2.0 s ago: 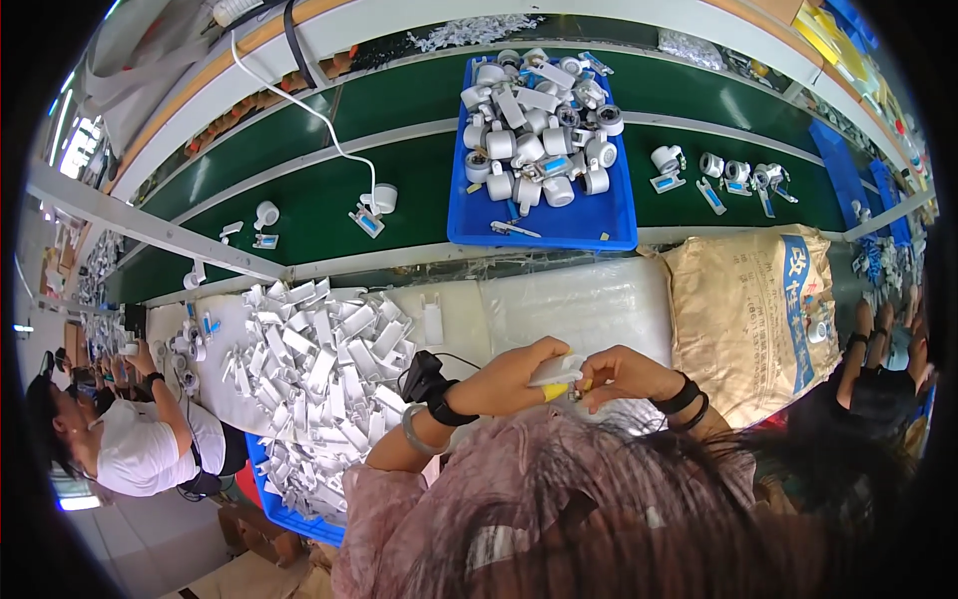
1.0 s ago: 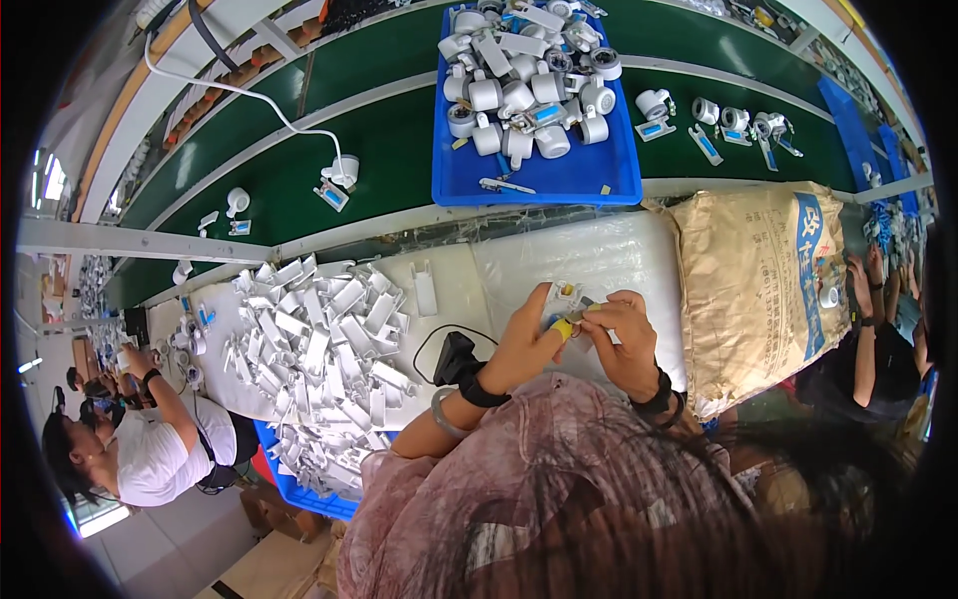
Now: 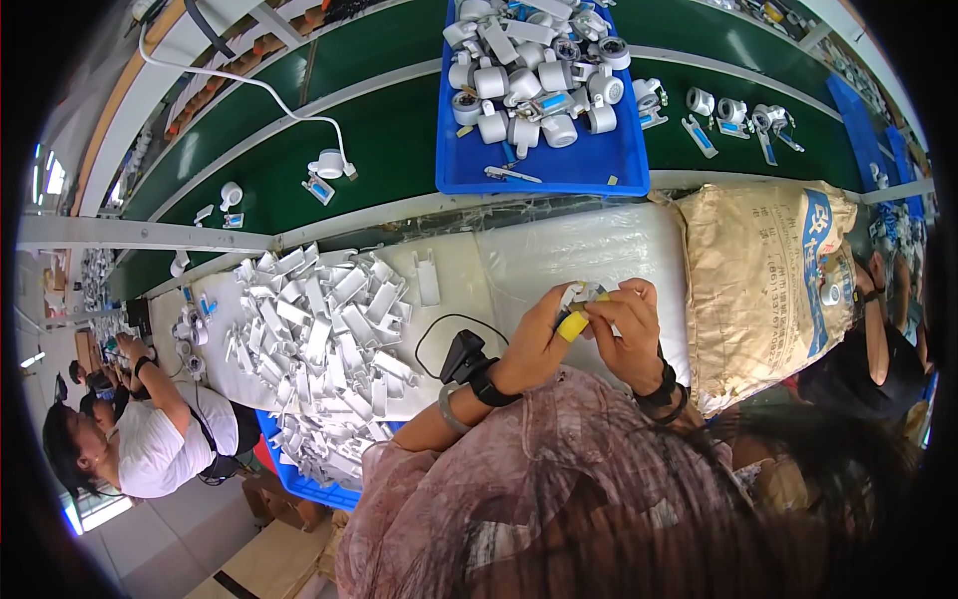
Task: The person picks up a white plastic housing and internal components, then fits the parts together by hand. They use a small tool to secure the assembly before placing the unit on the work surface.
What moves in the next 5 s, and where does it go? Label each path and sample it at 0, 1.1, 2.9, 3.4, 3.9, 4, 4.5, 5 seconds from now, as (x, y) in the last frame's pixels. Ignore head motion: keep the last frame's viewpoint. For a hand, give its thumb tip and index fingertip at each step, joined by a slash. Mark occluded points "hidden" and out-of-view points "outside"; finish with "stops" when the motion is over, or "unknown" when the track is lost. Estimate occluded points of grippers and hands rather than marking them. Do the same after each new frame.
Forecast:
white round housing with battery handle: (581, 302) (415, 191) (298, 175) stops
white round housing with battery handle: (648, 102) (648, 102) (610, 325) (588, 327) (572, 351) (572, 355) (581, 332) (576, 297)
left hand: (576, 318)/(580, 284) (383, 222)/(393, 212) (581, 333)/(598, 314) (550, 312)/(547, 292) (521, 333)/(532, 321) (523, 339)/(531, 334) (560, 321)/(562, 296) (560, 294)/(568, 282)
right hand: (592, 313)/(592, 307) (643, 238)/(647, 222) (595, 335)/(590, 314) (613, 295)/(574, 333) (599, 342)/(582, 348) (590, 356)/(568, 361) (603, 337)/(587, 344) (600, 301)/(607, 295)

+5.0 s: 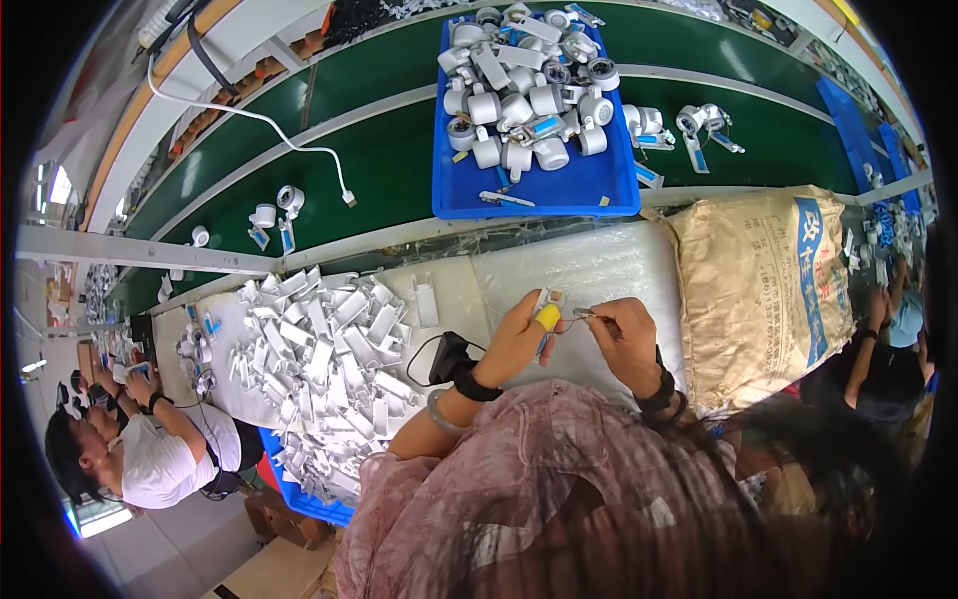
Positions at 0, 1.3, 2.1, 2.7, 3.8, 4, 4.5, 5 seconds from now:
white round housing with battery handle: (566, 317) (579, 315) (571, 320) (385, 205) (306, 204) stops
white round housing with battery handle: (636, 142) (636, 142) (636, 142) (636, 142) (665, 169) (672, 196) (611, 334) (565, 348)
left hand: (552, 314)/(560, 303) (570, 339)/(583, 312) (566, 332)/(574, 315) (356, 222)/(357, 212) (497, 297)/(499, 279) (510, 304)/(512, 289) (562, 319)/(563, 271) (562, 342)/(570, 326)
right hand: (591, 321)/(598, 314) (588, 330)/(589, 324) (579, 341)/(577, 333) (649, 208)/(652, 194) (682, 169)/(692, 168) (691, 189)/(702, 198) (616, 330)/(620, 332) (599, 341)/(608, 336)

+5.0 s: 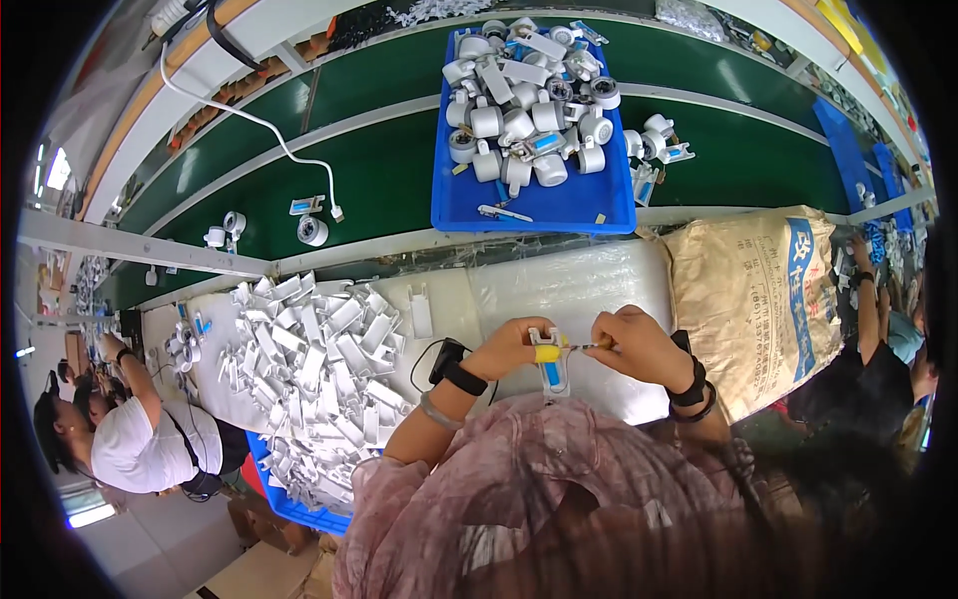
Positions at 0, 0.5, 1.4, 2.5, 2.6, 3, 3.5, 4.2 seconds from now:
white round housing with battery handle: (561, 362) (558, 343) (570, 320) (575, 320) (560, 319) (375, 231) (326, 185) (326, 185)
white round housing with battery handle: (632, 147) (632, 147) (632, 147) (632, 147) (632, 147) (632, 147) (632, 147) (669, 182)
left hand: (557, 357)/(565, 341) (551, 328)/(571, 325) (558, 343)/(574, 318) (565, 331)/(572, 324) (547, 326)/(556, 321) (360, 231)/(359, 221) (420, 278)/(419, 256) (485, 300)/(490, 279)
right hand: (594, 356)/(603, 352) (598, 324)/(602, 319) (585, 333)/(587, 326) (582, 332)/(582, 325) (570, 336)/(568, 326) (651, 199)/(654, 187) (665, 161)/(663, 145) (680, 181)/(678, 177)

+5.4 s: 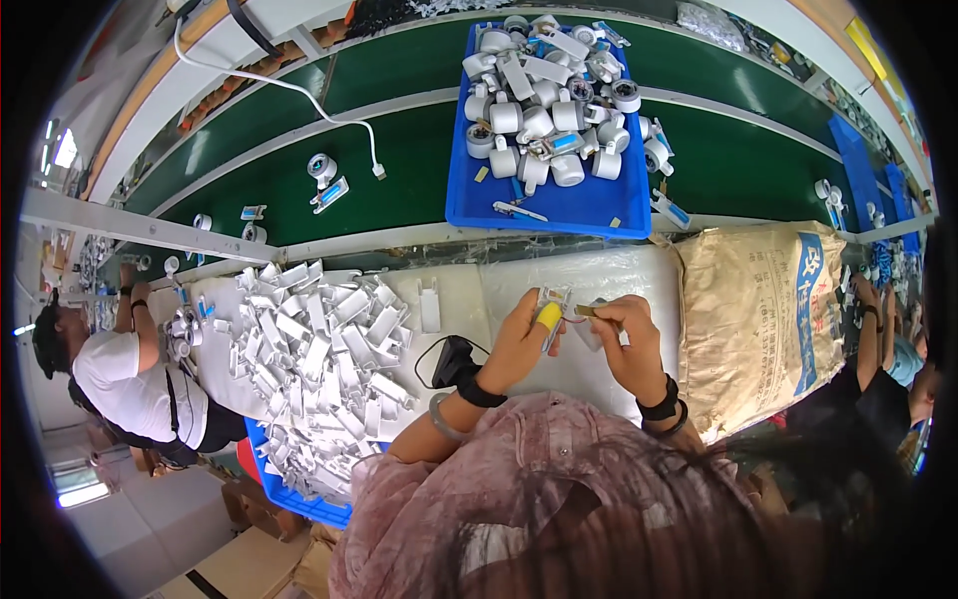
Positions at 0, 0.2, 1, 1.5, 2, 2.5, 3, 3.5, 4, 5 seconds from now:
left hand: (551, 318)/(557, 303) (558, 324)/(565, 304) (564, 343)/(569, 317) (589, 351)/(587, 313) (582, 346)/(581, 318) (572, 339)/(579, 327) (565, 338)/(566, 324) (572, 346)/(575, 332) (567, 351)/(570, 337) (525, 326)/(537, 312)
right hand: (596, 323)/(599, 316) (588, 328)/(588, 322) (588, 328)/(588, 321) (595, 336)/(595, 329) (594, 335)/(593, 328) (595, 334)/(594, 331) (580, 335)/(582, 329) (582, 344)/(585, 338) (580, 350)/(582, 343) (580, 332)/(582, 319)

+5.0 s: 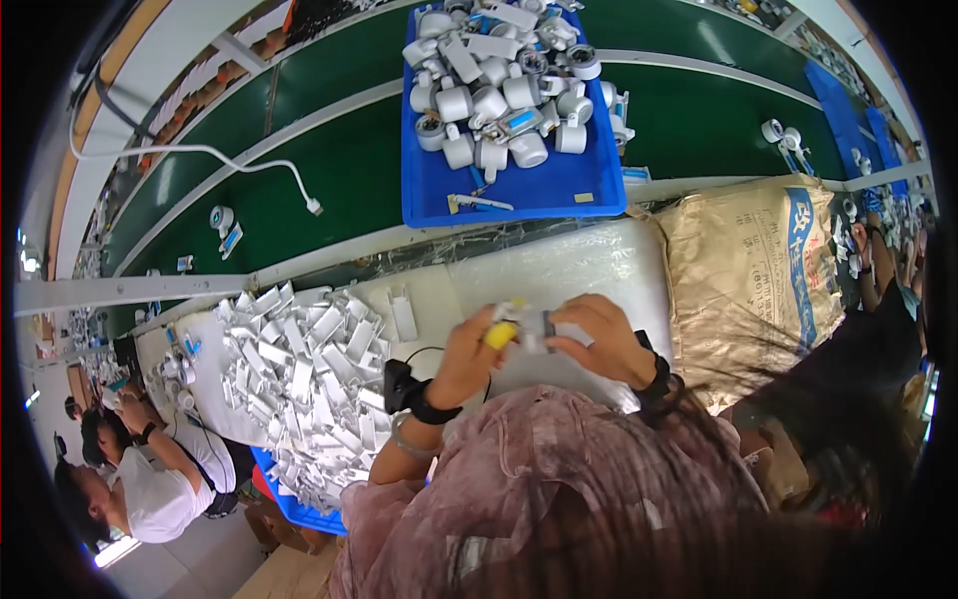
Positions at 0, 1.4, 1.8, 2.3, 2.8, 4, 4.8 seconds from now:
white round housing with battery handle: (524, 325) (253, 202) stops
white round housing with battery handle: (635, 174) (580, 296) (566, 356) (548, 332) (560, 325) (565, 329) (529, 325)
left hand: (504, 328)/(516, 310) (576, 319)/(557, 260) (554, 357)/(563, 332) (526, 330)/(538, 316) (535, 347)/(550, 315) (557, 349)/(560, 326) (501, 323)/(515, 314)
right hand: (563, 329)/(565, 316) (602, 285)/(605, 284) (561, 379)/(544, 348) (574, 341)/(572, 324) (574, 337)/(575, 330) (578, 341)/(576, 335) (577, 322)/(577, 312)

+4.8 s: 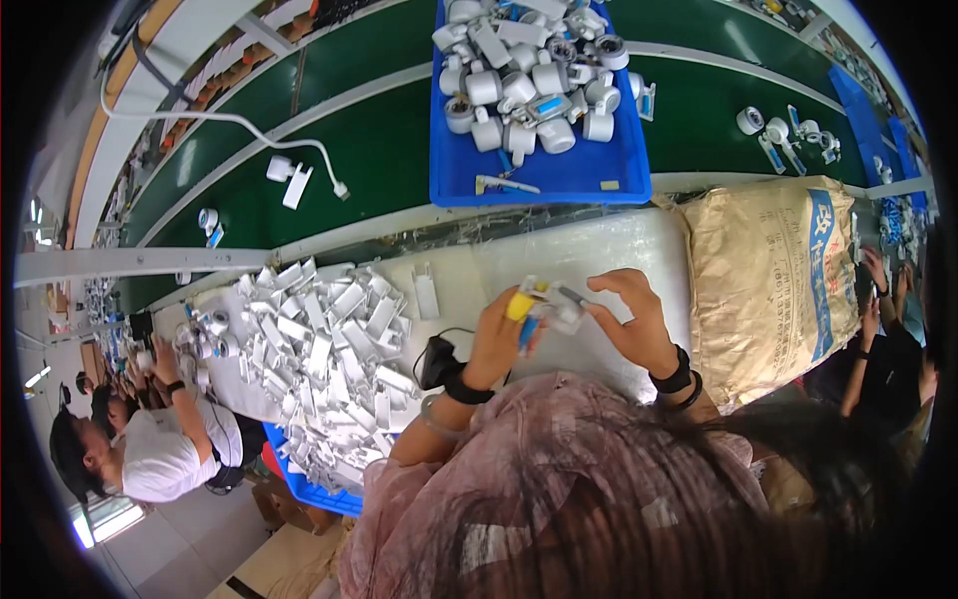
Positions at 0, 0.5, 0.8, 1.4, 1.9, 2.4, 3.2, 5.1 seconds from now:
white round housing with battery handle: (548, 308) (337, 186) stops
white round housing with battery handle: (642, 96) (642, 96) (630, 89) (688, 139) (613, 355) (582, 403) (569, 367) (579, 362)
left hand: (521, 303)/(535, 295) (362, 215)/(342, 200) (404, 251)/(391, 231) (539, 250)/(513, 198) (564, 336)/(573, 310) (549, 389)/(559, 367) (550, 345)/(572, 335) (575, 364)/(580, 341)
right hand: (596, 304)/(596, 294) (661, 123)/(664, 104) (633, 107)/(626, 79) (714, 157)/(691, 131) (680, 313)/(626, 324) (593, 410)/(589, 396) (603, 352)/(608, 346) (591, 363)/(592, 362)

